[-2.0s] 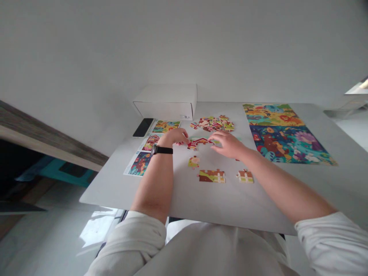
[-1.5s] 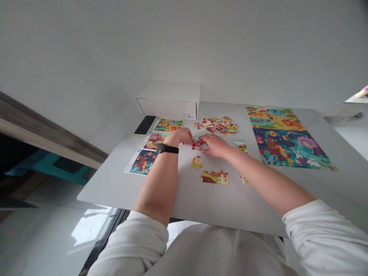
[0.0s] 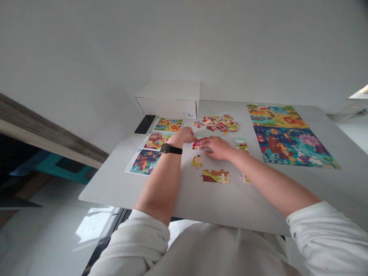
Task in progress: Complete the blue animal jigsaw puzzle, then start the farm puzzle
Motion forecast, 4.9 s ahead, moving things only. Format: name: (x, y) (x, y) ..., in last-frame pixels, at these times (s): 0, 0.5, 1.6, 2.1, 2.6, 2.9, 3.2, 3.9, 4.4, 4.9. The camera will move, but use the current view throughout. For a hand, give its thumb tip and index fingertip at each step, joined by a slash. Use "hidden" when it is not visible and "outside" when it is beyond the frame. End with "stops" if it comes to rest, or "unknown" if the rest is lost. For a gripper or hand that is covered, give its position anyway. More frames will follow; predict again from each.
red and white puzzle piece: (190, 141) (191, 138) (206, 118) (204, 119) hidden hidden hidden hidden (200, 127) (200, 127)
pink and brown corner puzzle piece: hidden hidden hidden hidden hidden hidden (211, 124) (211, 135) (221, 162) (222, 162)
left hand: (195, 142)/(192, 139) (190, 142)/(192, 137) (205, 126)/(206, 119) (201, 122)/(202, 119) (207, 124)/(208, 123) (208, 129)/(212, 122) (210, 130)/(213, 122) (207, 143)/(208, 128) (216, 168)/(221, 158) (218, 169)/(221, 156)
right hand: (205, 152)/(198, 149) (206, 154)/(198, 150) (239, 142)/(233, 141) (238, 142)/(233, 141) (238, 142)/(233, 142) (238, 141)/(233, 142) (238, 141)/(233, 141) (245, 140)/(239, 137) (225, 169)/(227, 152) (228, 169)/(226, 157)

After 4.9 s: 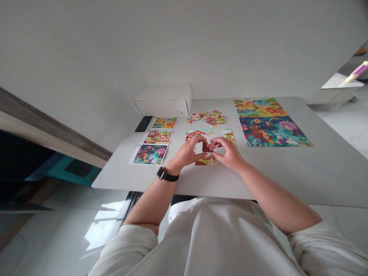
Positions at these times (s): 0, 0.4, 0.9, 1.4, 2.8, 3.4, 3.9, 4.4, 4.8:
pink and brown corner puzzle piece: (208, 146) (191, 138) (187, 158) (189, 161) (186, 161) stops
left hand: (205, 153)/(206, 141) (193, 146)/(193, 139) (185, 162)/(189, 158) (187, 163)/(191, 160) (185, 162)/(189, 160) (182, 165)/(185, 163) (184, 165)/(189, 163) (187, 164)/(190, 159) (207, 165)/(211, 161)
right hand: (213, 153)/(210, 142) (214, 152)/(210, 141) (214, 156)/(207, 152) (210, 163)/(206, 160) (212, 164)/(206, 163) (212, 164)/(207, 162) (216, 164)/(210, 158) (238, 159)/(233, 153) (236, 163)/(230, 158)

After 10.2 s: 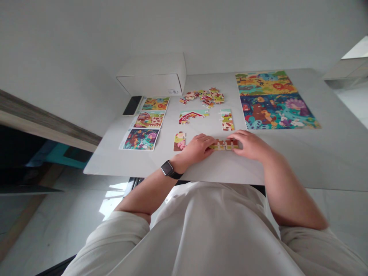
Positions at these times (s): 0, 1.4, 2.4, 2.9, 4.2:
joined puzzle strip with mud and fence: (214, 145) (208, 146) (205, 146) stops
left hand: (212, 149)/(217, 145) (181, 147)/(185, 138) (196, 149)/(200, 137) (194, 150)/(197, 136) (182, 138)/(182, 130)

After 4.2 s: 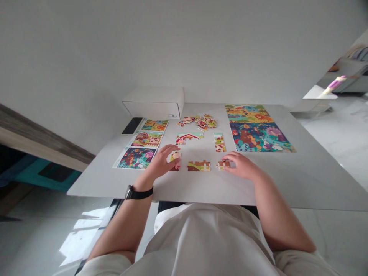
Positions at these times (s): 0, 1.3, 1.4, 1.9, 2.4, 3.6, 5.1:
white fence edge puzzle piece: hidden hidden hidden hidden hidden (212, 124) (212, 146)
left hand: (179, 158)/(180, 150) (189, 139)/(195, 139) (190, 139)/(195, 139) (179, 128)/(178, 125) (188, 124)/(184, 119) (179, 120)/(181, 108) (207, 145)/(203, 141)
right hand: (225, 167)/(221, 162) (211, 125)/(209, 119) (211, 127)/(209, 123) (213, 129)/(212, 126) (213, 128)/(212, 124) (210, 128)/(208, 126) (216, 143)/(217, 144)

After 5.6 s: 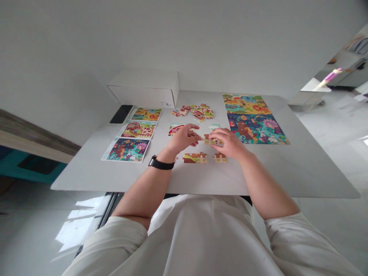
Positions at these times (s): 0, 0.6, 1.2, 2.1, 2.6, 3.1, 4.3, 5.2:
white fence edge puzzle piece: (210, 140) (211, 158) (208, 158) stops
left hand: (201, 138)/(199, 131) (200, 156)/(200, 153) (202, 157)/(199, 154) (200, 156)/(198, 153) (201, 157)/(199, 154) (187, 132)/(186, 132) (172, 151)/(173, 146) (178, 134)/(185, 130)
right hand: (212, 146)/(207, 140) (216, 163)/(210, 159) (214, 163)/(208, 160) (215, 161)/(212, 157) (216, 161)/(213, 157) (216, 160)/(212, 156) (216, 161)/(213, 156) (217, 154)/(213, 151)

